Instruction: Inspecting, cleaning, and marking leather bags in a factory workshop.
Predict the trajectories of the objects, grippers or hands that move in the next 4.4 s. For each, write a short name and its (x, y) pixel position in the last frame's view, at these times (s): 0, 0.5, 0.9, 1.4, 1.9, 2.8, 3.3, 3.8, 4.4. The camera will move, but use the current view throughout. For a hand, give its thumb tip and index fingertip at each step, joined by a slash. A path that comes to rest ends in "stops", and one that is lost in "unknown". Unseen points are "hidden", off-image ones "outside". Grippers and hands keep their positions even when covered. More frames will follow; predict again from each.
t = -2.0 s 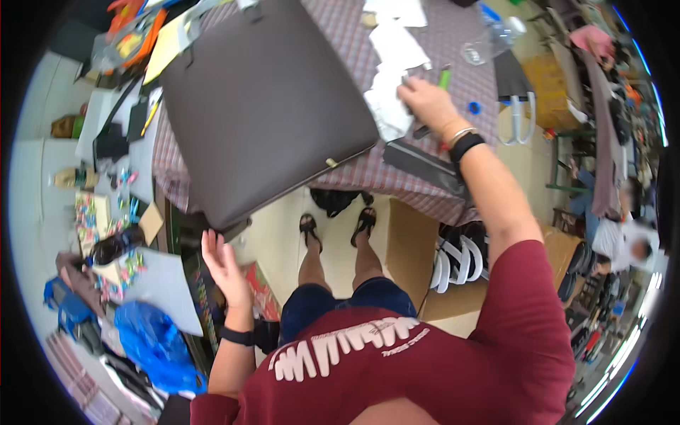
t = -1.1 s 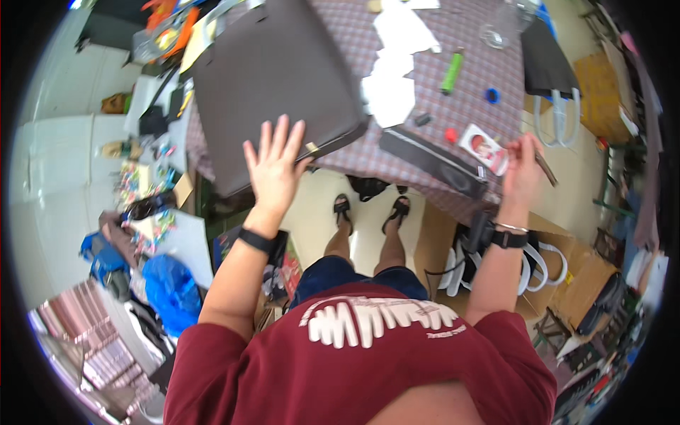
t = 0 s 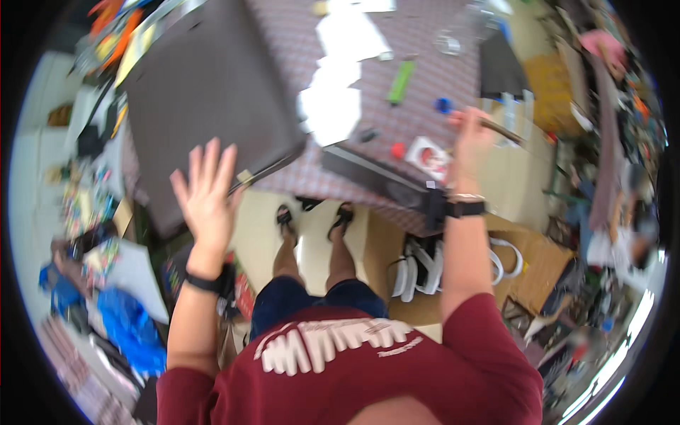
brown leather tote bag: (207, 112) (221, 113) (221, 115) (222, 116) (223, 116) (220, 115) (221, 114) (221, 113) (224, 106)
wooden-handled awl: (494, 127) (328, 137) (314, 127) (315, 129) (316, 186) (282, 185) (281, 193) (275, 191) (240, 261)
left hand: (238, 188)/(232, 146) (255, 182)/(246, 139) (250, 174)/(247, 141) unknown
right hand: (472, 110)/(468, 109) (288, 150)/(285, 154) (282, 141)/(282, 150) (286, 140)/(286, 149) (276, 154)/(268, 149) (284, 159)/(267, 163) (285, 167)/(269, 171) (284, 167)/(266, 169) (233, 250)/(232, 245)

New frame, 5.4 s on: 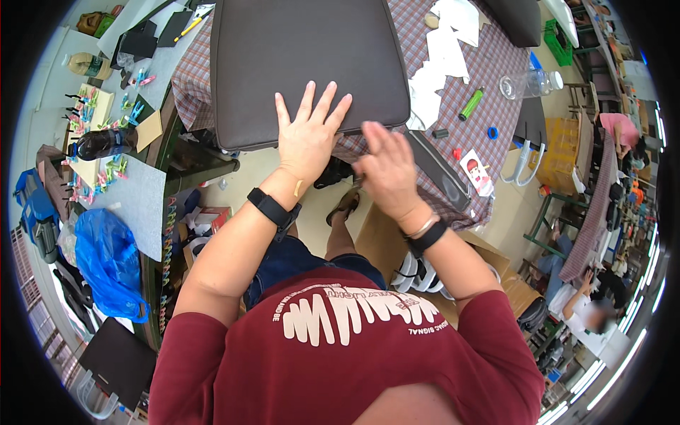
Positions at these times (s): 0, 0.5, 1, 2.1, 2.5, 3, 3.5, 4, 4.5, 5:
brown leather tote bag: (308, 64) (307, 66) hidden (306, 61) (312, 58) (318, 54) (311, 52) (304, 53) (284, 63) (355, 311)
wooden-handled awl: (357, 191) (439, 124) (426, 117) (349, 187) (345, 187) (439, 125) (466, 120) stops
right hand: (362, 163)/(369, 164) (406, 114)/(397, 112) (393, 109)/(389, 117) (350, 161)/(349, 152) (343, 167)/(344, 156) (452, 111)/(445, 96) (393, 106)/(406, 95) (398, 112)/(410, 112) (407, 198)/(415, 171) (398, 412)/(422, 388)

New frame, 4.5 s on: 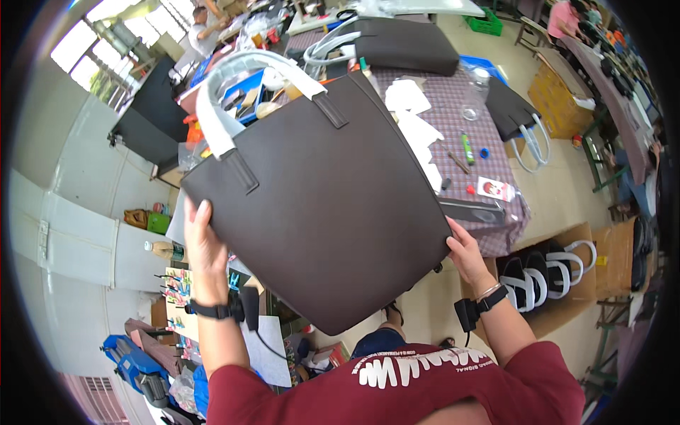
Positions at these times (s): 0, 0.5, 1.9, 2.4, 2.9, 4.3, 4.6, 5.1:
brown leather tote bag: (324, 202) (449, 324) (640, 301) hidden hidden (573, 252) stops
open cardboard box of bags: (537, 276) (537, 276) (537, 276) (537, 276) (537, 276) (537, 276) (540, 276) (561, 281)
left hand: (204, 202)/(199, 181) (466, 391)/(492, 364) (581, 251)/(584, 239) (566, 274)/(567, 271) (555, 286)/(553, 280) (503, 339)/(508, 326) (454, 326)/(455, 312) (457, 351)/(456, 337)
right hand: (447, 235)/(443, 216) (545, 397)/(552, 359) unknown

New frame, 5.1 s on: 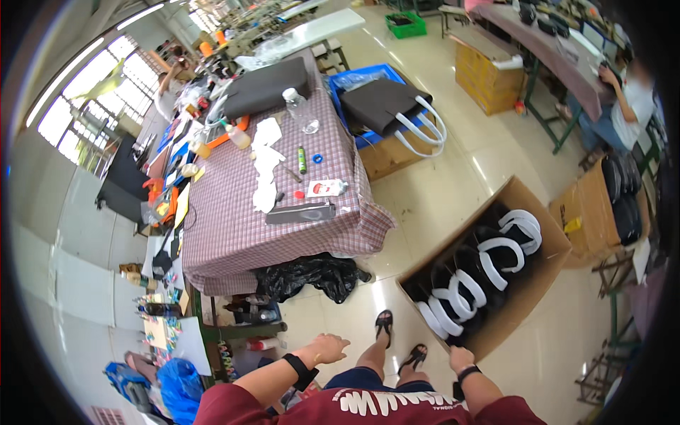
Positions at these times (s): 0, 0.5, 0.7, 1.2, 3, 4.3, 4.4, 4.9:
brown leather tote bag with yellow tape: hidden outside outside outside outside (172, 241) (172, 232) (137, 240)
open cardboard box of bags: (483, 271) (508, 284) (376, 254) stops
left hand: (342, 357)/(345, 342) (328, 344)/(327, 327) (297, 326)/(296, 316) (292, 407)/(285, 407) unknown
right hand: (453, 352)/(453, 353) (523, 322)/(526, 319) (419, 293)/(421, 291) (309, 352)/(310, 348) (197, 378)/(206, 387) (153, 203)/(170, 198) (150, 204)/(169, 192) (154, 206)/(174, 188)

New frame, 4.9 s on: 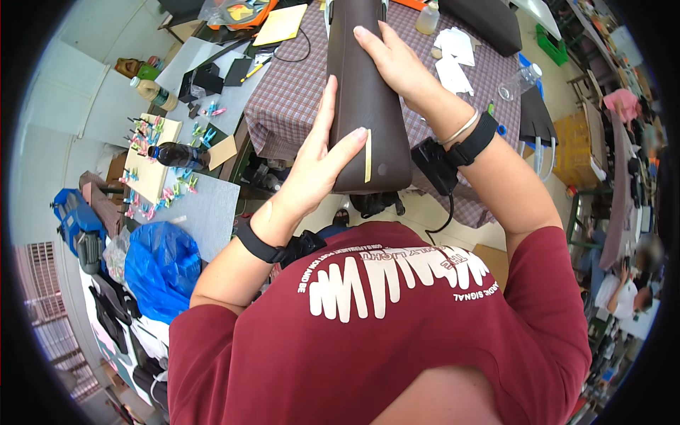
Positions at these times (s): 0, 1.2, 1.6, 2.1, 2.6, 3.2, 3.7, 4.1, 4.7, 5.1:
brown leather tote bag with yellow tape: (367, 101) (361, 85) (350, 85) (336, 84) (366, 84) (414, 84) (406, 73) (381, 70) (345, 73) (347, 73)
green marker pen: (490, 109) (490, 109) (490, 109) (490, 109) (490, 109) (490, 109) (491, 101) (489, 168) (475, 186) (475, 180)
long yellow tape strip: (368, 155) (368, 155) (368, 155) (368, 155) (340, 255) (348, 221) stops
left hand: (360, 133)/(333, 84) (387, 179)/(368, 102) (386, 180)/(361, 98) (382, 181)/(355, 91) (378, 177)/(364, 99) (377, 180)/(377, 98) (418, 172)/(412, 104) (422, 168)/(420, 102) (410, 160)/(403, 103) (407, 160)/(408, 98)
right hand: (356, 34)/(377, 29) (421, 114)/(399, 88) (406, 131)/(382, 108) (394, 127)/(397, 114) (357, 246)/(355, 227) (498, 122)/(495, 114) (493, 106)/(494, 100) (478, 172)/(486, 131) (435, 173)/(449, 151) (433, 169)/(449, 148)

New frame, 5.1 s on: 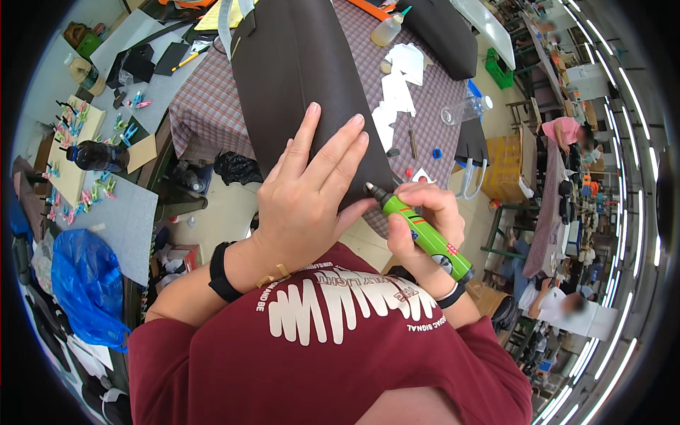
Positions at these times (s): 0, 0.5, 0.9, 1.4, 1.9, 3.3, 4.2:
green marker pen: (422, 233) (426, 232) (426, 234) (420, 243) (413, 251) (422, 233) (414, 181)
right hand: (380, 220)/(402, 201) (384, 222)/(401, 205) (388, 218)/(407, 201) (378, 229)/(398, 213) (377, 223)/(397, 207) (377, 225)/(394, 209) (395, 172)/(399, 143)

